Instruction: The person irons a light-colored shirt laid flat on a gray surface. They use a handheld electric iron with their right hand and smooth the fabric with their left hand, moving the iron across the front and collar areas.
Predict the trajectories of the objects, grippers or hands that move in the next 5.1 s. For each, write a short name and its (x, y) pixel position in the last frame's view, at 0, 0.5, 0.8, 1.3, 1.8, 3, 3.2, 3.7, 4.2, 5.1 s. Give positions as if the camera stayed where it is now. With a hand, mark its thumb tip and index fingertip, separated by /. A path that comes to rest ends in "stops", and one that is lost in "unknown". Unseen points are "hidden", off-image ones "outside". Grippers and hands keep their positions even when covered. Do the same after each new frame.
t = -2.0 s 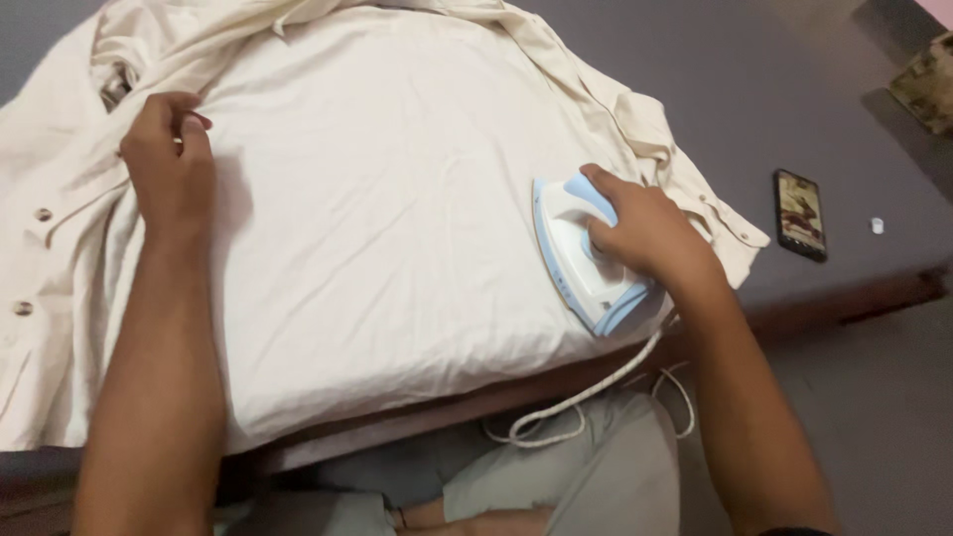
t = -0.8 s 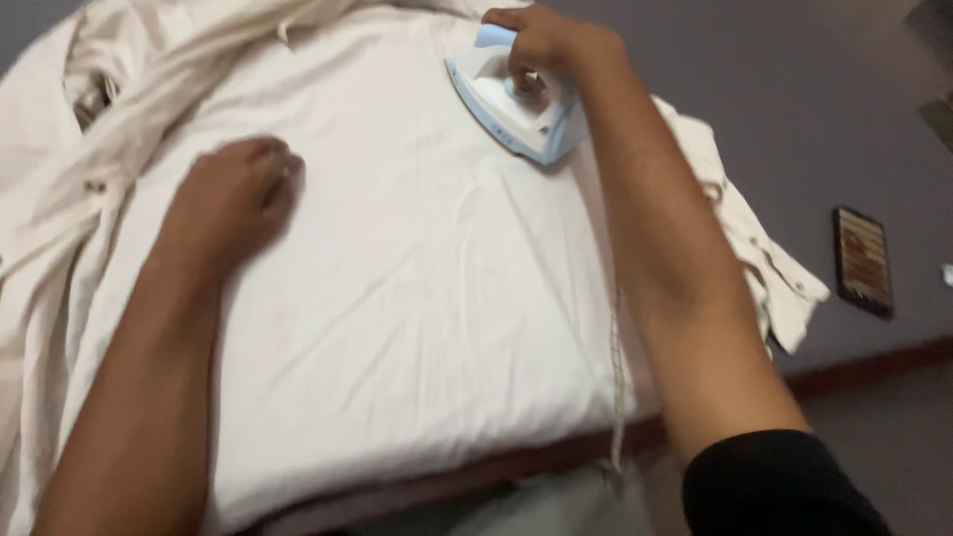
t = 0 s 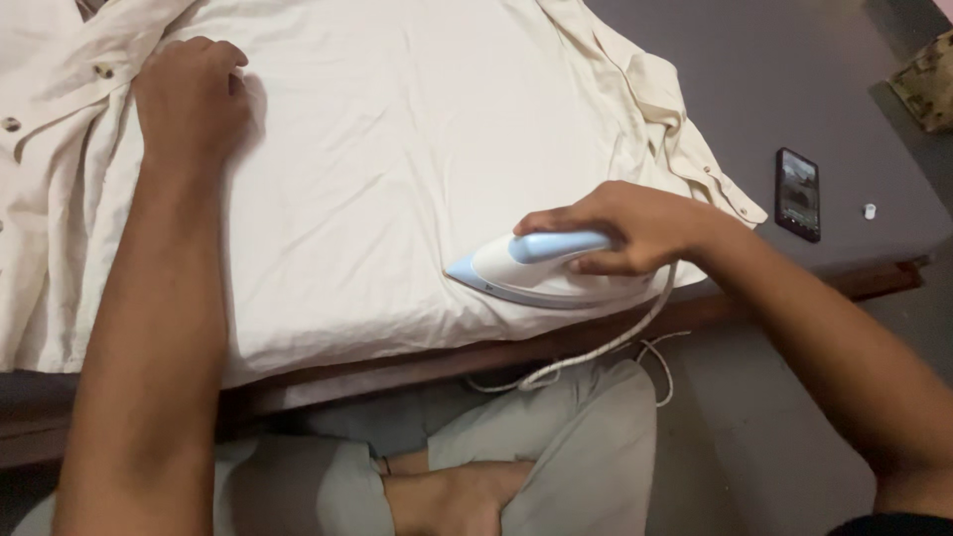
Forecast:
blue and white electric iron: (551, 270) (508, 137) (461, 40) (440, 9) (430, 191) (377, 71) (378, 33) outside (391, 80) (380, 220)
left hand: (215, 83)/(236, 75) (235, 79)/(241, 70) (226, 73)/(228, 59) (204, 54)/(210, 46) (112, 46)/(110, 15) (241, 68)/(231, 53) (244, 69)/(228, 52) (243, 63)/(219, 41) (145, 27)/outside (166, 43)/(161, 17)
right hand: (573, 269)/(515, 225) (494, 109)/(509, 51) (451, 8)/outside outside (410, 185)/(377, 133) (344, 15)/(374, 1) outside outside (360, 57)/(339, 22) (340, 178)/(372, 140)

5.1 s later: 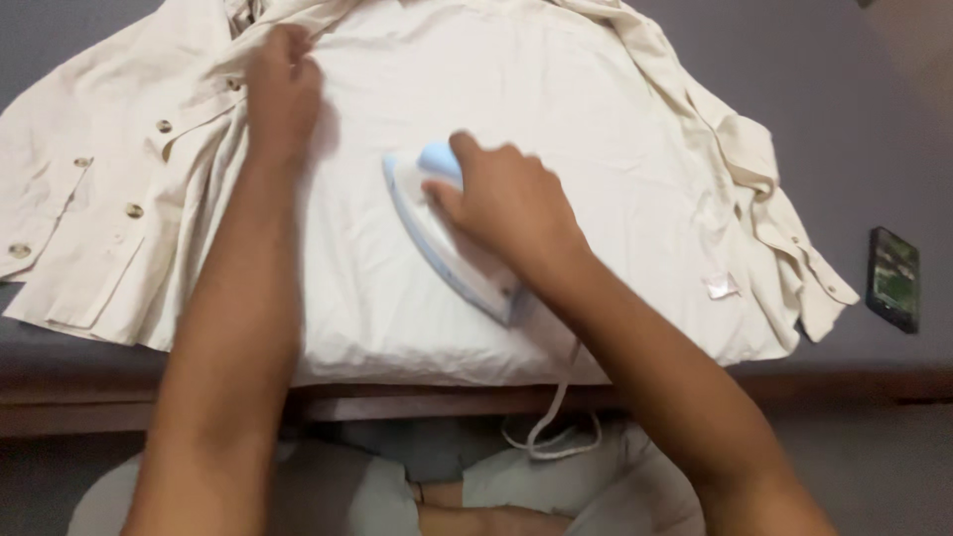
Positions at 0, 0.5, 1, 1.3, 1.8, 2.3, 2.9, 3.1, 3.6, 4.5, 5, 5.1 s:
blue and white electric iron: (459, 231) (432, 61) (423, 41) (386, 80) (397, 210) (385, 317) (428, 148) (442, 118) (467, 44) (456, 145) (486, 274) (487, 281)
left hand: (303, 59)/(303, 38) (340, 92)/(336, 76) (310, 73)/(316, 61) (224, 21)/(248, 22) (186, 9)/(256, 24) (251, 47)/(271, 49) (346, 48)/(351, 24) (393, 21)/(398, 17) (390, 2)/outside (318, 30)/(329, 38) (268, 87)/(277, 81) (268, 75)/(271, 72)
right hand: (432, 189)/(463, 159) (403, 5)/outside outside (344, 25)/(363, 8) (351, 204)/(335, 157) (336, 309)/(344, 264) (396, 78)/(434, 73) (415, 52)/(451, 50) outside (421, 99)/(442, 76) (451, 266)/(442, 219) (451, 274)/(444, 226)

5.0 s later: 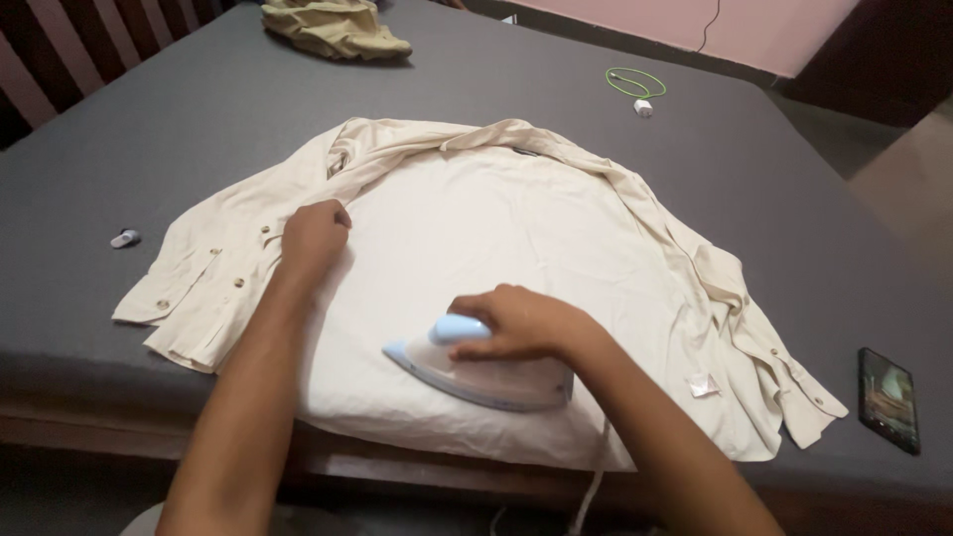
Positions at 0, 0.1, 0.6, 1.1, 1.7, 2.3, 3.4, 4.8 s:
blue and white electric iron: (484, 366) (484, 372) (438, 297) (410, 223) (392, 262) (350, 347) (346, 355) (432, 203)
left hand: (338, 227)/(345, 222) (339, 218)/(342, 216) (347, 211)/(349, 210) (293, 148)/(292, 135) (318, 183)/(313, 164) (290, 194)/(304, 183) (330, 211)/(339, 205) (353, 211)/(361, 198)
right hand: (452, 356)/(452, 321) (451, 362)/(452, 326) (409, 257)/(439, 248) (389, 176)/(412, 174) (375, 206)/(397, 201) (328, 276)/(370, 256) (299, 267)/(337, 249) (413, 158)/(443, 130)

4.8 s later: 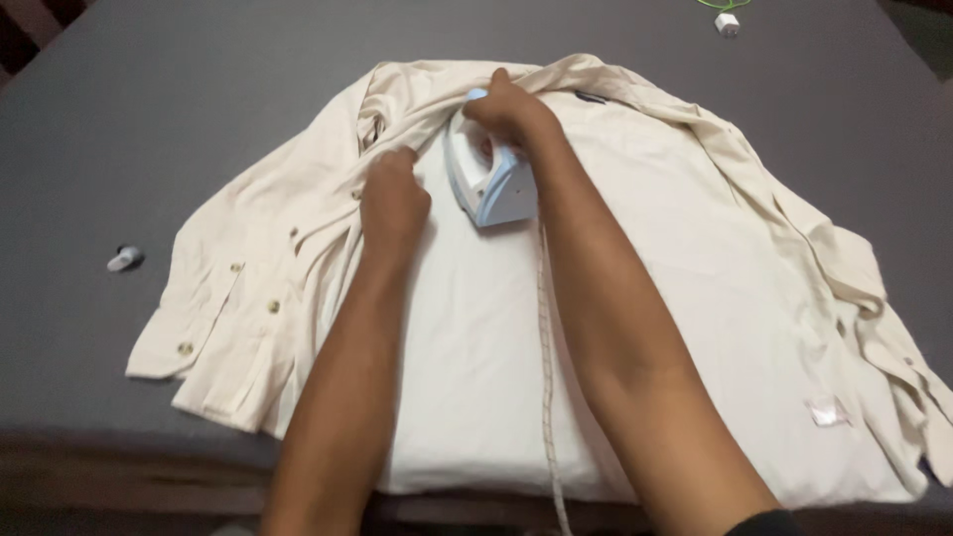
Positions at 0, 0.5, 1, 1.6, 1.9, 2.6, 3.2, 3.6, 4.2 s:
blue and white electric iron: (490, 164) (462, 349) (472, 366) (548, 190) (556, 152) (549, 262) (578, 394) (601, 219) (615, 144)
left hand: (405, 180)/(413, 163) (343, 158)/(365, 155) (382, 148)/(401, 153) (483, 194)/(489, 186) (485, 192)/(479, 182) (476, 200)/(477, 200) (483, 218)/(481, 218) (491, 195)/(492, 198) (502, 200)/(510, 196)
right hand: (470, 110)/(503, 72) (410, 299)/(429, 256) (438, 327)/(458, 280) (545, 140)/(554, 129) (559, 101)/(566, 93) (536, 208)/(550, 190) (558, 325)/(580, 312) (604, 170)/(615, 160) (615, 97)/(633, 88)

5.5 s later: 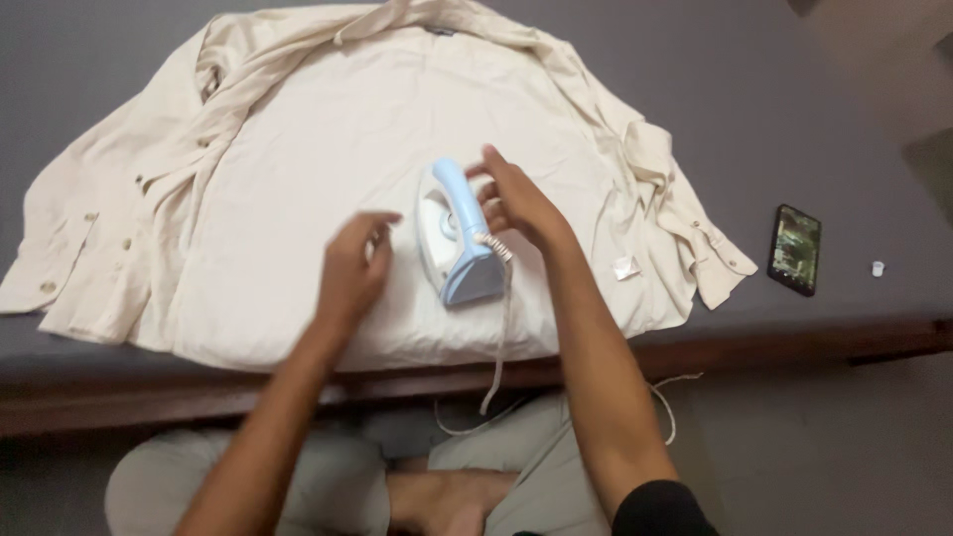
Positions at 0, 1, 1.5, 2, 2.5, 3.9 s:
blue and white electric iron: (459, 238) (400, 183) (408, 164) (404, 157) (407, 135) (400, 236)
left hand: (388, 234)/(398, 222) (388, 163)/(384, 138) (386, 151)/(389, 122) (415, 128)/(393, 116) (413, 105)/(401, 101) (415, 205)/(397, 192)
right hand: (487, 153)/(471, 174) (560, 163)/(563, 162) (503, 86)/(507, 70) (526, 132)/(530, 115) (524, 131)/(529, 118) (535, 131)/(534, 114)

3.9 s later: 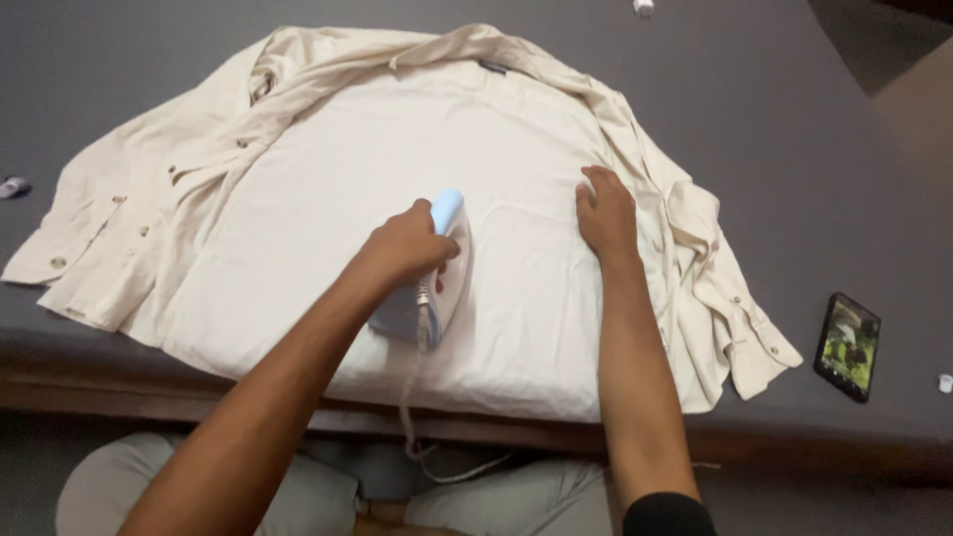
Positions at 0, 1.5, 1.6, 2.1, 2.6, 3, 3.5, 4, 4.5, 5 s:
blue and white electric iron: (427, 275) (441, 247) (431, 275) (451, 262) (517, 163) (515, 157) (497, 253) (494, 281) (554, 182) (576, 155)
left hand: (447, 247)/(432, 231) (465, 217)/(451, 206) (455, 249)/(440, 235) (471, 236)/(461, 223) (529, 129)/(526, 134) (531, 123)/(527, 127) (513, 224)/(508, 220) (513, 254)/(504, 241) (578, 151)/(568, 146) (595, 122)/(584, 118)
right hand: (582, 188)/(583, 170) (580, 190)/(582, 173) (581, 189)/(582, 172) (578, 191)/(581, 174) (571, 190)/(579, 172) (578, 185)/(583, 171) (654, 174)/(646, 158) (605, 199)/(602, 192) (633, 207)/(624, 185) (626, 205)/(635, 190)

